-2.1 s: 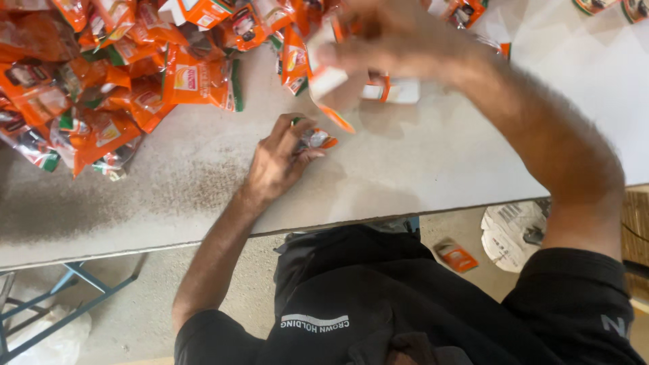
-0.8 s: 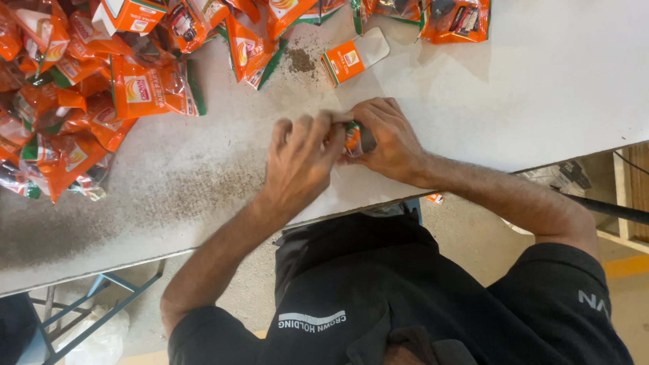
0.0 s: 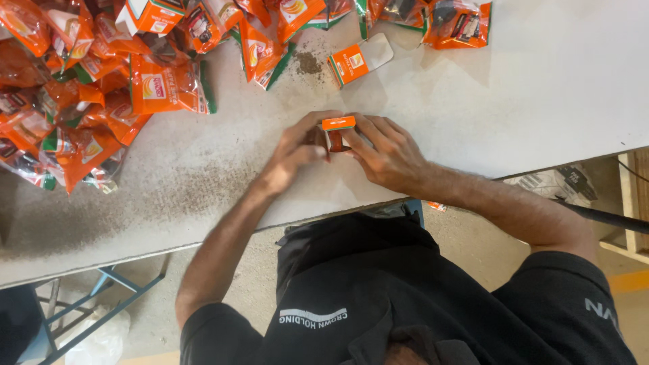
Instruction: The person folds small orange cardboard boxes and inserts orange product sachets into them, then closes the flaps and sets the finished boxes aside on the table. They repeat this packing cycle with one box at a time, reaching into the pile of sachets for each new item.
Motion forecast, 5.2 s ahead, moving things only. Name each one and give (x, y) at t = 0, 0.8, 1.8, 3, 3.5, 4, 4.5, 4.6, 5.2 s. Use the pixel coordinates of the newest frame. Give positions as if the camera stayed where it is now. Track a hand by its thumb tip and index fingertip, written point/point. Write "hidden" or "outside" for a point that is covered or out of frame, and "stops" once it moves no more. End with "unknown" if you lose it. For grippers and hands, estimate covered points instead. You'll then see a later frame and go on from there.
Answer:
small orange cardboard box: (340, 136) (348, 134) (580, 11) stops
small orange cardboard box: (358, 60) (358, 60) (374, 109) (351, 137) (347, 136) (345, 138) (348, 140) (349, 138) (366, 120)
orange and green sachet: (264, 55) (264, 55) (264, 55) (347, 137) (347, 135) hidden hidden hidden hidden
left hand: (325, 146)/(336, 122) (342, 150)/(340, 140) (274, 86)/(296, 57) (354, 145)/(343, 112) (344, 131)/(333, 121) (335, 134)/(340, 127) (344, 160)/(345, 137) (349, 154)/(346, 139) (314, 143)/(319, 118)
right hand: (353, 156)/(342, 125) (350, 152)/(364, 128) (371, 137)/(392, 89) (360, 151)/(361, 116) (357, 157)/(368, 115) (359, 153)/(349, 128) (360, 151)/(368, 132) (359, 151)/(369, 133) (370, 132)/(377, 97)

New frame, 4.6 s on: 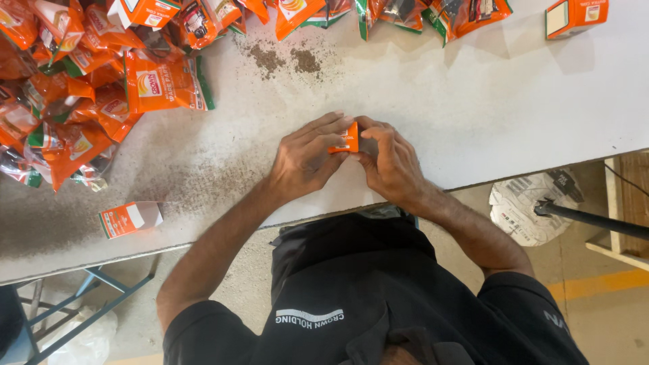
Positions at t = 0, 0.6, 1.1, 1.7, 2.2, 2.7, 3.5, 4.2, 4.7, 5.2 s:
small orange cardboard box: (346, 138) (364, 120) (479, 29) stops
small orange cardboard box: (145, 11) (145, 11) (321, 90) (361, 125) (356, 142) (353, 134) (350, 135) (357, 143) stops
orange and green sachet: (296, 13) (296, 13) (296, 13) (292, 58) (355, 152) (348, 134) hidden hidden hidden hidden
left hand: (346, 154)/(344, 139) (311, 143)/(316, 118) (297, 111)/(300, 91) (281, 78)/(291, 50) (350, 168)/(344, 164) (346, 134)/(338, 114) (341, 131)/(349, 119) (347, 154)/(345, 142) (351, 168)/(343, 147) (345, 167)/(347, 149)
right hand: (356, 152)/(366, 133) (367, 133)/(374, 97) (346, 144)/(364, 97) (365, 149)/(378, 102) (360, 159)/(359, 130) (354, 159)/(363, 120) (357, 150)/(359, 129) (356, 150)/(368, 134) (355, 154)/(364, 131) (355, 154)/(364, 125)

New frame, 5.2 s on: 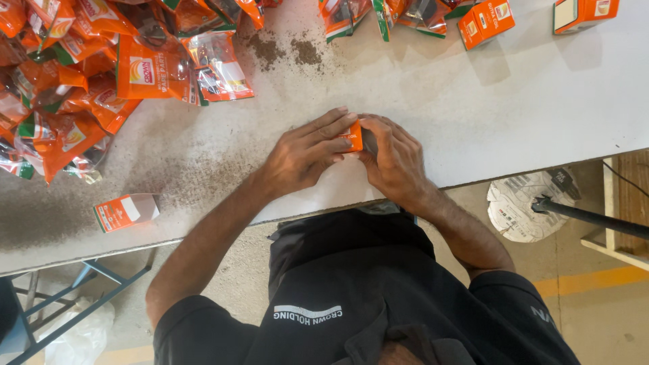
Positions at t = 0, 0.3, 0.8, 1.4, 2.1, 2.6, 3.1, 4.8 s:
small orange cardboard box: (354, 137) (352, 138) outside stops
small orange cardboard box: (126, 212) (126, 212) (124, 207) (336, 144) (341, 141) (333, 133) (330, 134) (569, 45)
orange and green sachet: (220, 68) (220, 68) (220, 68) (220, 52) (340, 146) (334, 133) hidden hidden
left hand: (344, 162)/(347, 144) (339, 164)/(344, 151) (168, 190)/(120, 182) (252, 48)/(226, 33) (340, 158)/(335, 130) (332, 124)/(326, 118) (327, 130)/(334, 119) unknown
right hand: (354, 148)/(365, 120) (356, 148)/(363, 119) (341, 164)/(352, 124) (338, 157)/(343, 119) (342, 153)/(345, 122) (334, 153)/(352, 117) (340, 148)/(336, 120) (372, 120)/(414, 67)

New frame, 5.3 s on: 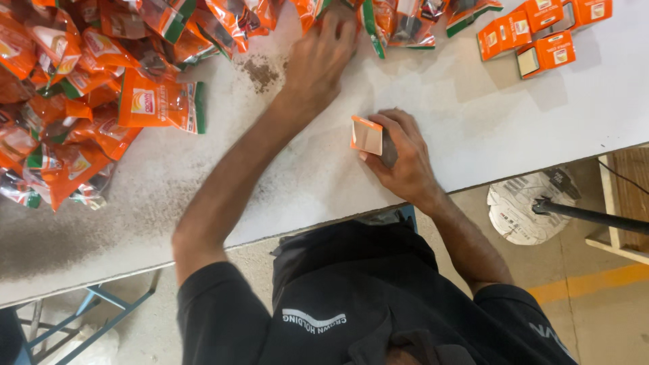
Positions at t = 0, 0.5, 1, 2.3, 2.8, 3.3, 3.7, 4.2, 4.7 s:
small orange cardboard box: (370, 138) (358, 147) (355, 144) (350, 145) (350, 146) (347, 143) (349, 144) (352, 145) (345, 137)
orange and green sachet: (341, 17) (357, 145) (351, 139) (317, 127) (340, 146) (355, 185) (352, 166) (349, 145) (344, 136)
left hand: (334, 57)/(340, 40) (352, 169)/(348, 159) (348, 146)/(352, 136) (318, 150)/(315, 120) (331, 163)/(335, 147) (330, 177)/(340, 164) (338, 150)/(343, 133) (334, 159)/(338, 147) (345, 128)/(339, 125)
right hand: (360, 154)/(371, 115) (356, 159)/(355, 127) (349, 163)/(348, 121) (343, 163)/(372, 122) (345, 160)/(361, 137) (346, 166)/(360, 135) (344, 161)/(359, 129) (345, 166)/(361, 128) (347, 162)/(360, 134)

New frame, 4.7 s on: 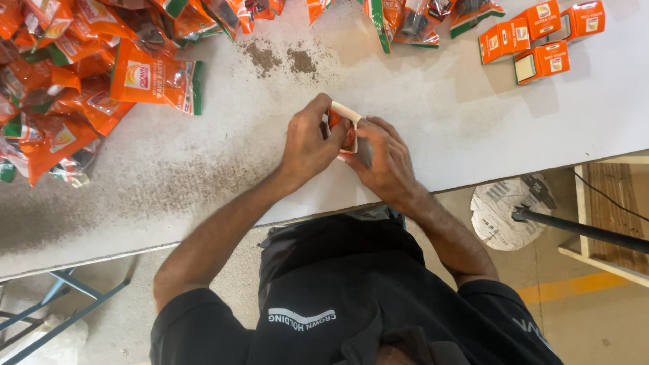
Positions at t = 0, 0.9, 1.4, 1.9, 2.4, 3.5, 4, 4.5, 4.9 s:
small orange cardboard box: (344, 130) (346, 142) (347, 141) (492, 35) stops
small orange cardboard box: hidden hidden hidden hidden (374, 132) (359, 130) stops
orange and green sachet: (384, 22) (384, 22) (384, 22) (384, 22) (402, 16) (360, 134) (356, 132) stops
left hand: (345, 122)/(338, 117) (339, 164)/(347, 135) (336, 166)/(334, 148) unknown
right hand: (344, 156)/(359, 128) (346, 151)/(361, 135) (346, 154)/(355, 121) (352, 141)/(389, 96) (363, 147)/(377, 112) (358, 153)/(373, 107) (352, 155)/(372, 106) (350, 156)/(370, 112) (349, 156)/(379, 111)

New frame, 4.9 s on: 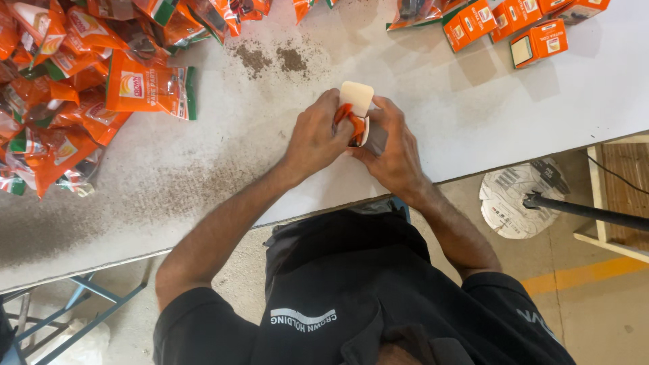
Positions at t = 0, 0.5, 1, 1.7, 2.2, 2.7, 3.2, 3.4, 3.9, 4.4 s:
small orange cardboard box: (355, 122) (350, 123) (351, 136) (352, 132) (447, 32) stops
small orange cardboard box: hidden hidden hidden hidden hidden (368, 115) (354, 133) (360, 121) (350, 123) (348, 126)
orange and green sachet: hidden hidden hidden hidden hidden hidden (344, 160) (358, 132) (349, 125) (343, 129)
left hand: (345, 119)/(338, 109) (335, 117)/(345, 116) (347, 157)/(353, 127) (340, 162)/(344, 137) unknown
right hand: (347, 151)/(373, 104) (345, 146)/(349, 121) (349, 146)/(369, 127) (355, 139)/(366, 105) (357, 133)/(406, 83) (366, 135)/(378, 94) (360, 150)/(361, 118) (363, 145)/(360, 114) (350, 152)/(365, 110) (352, 149)/(352, 119)

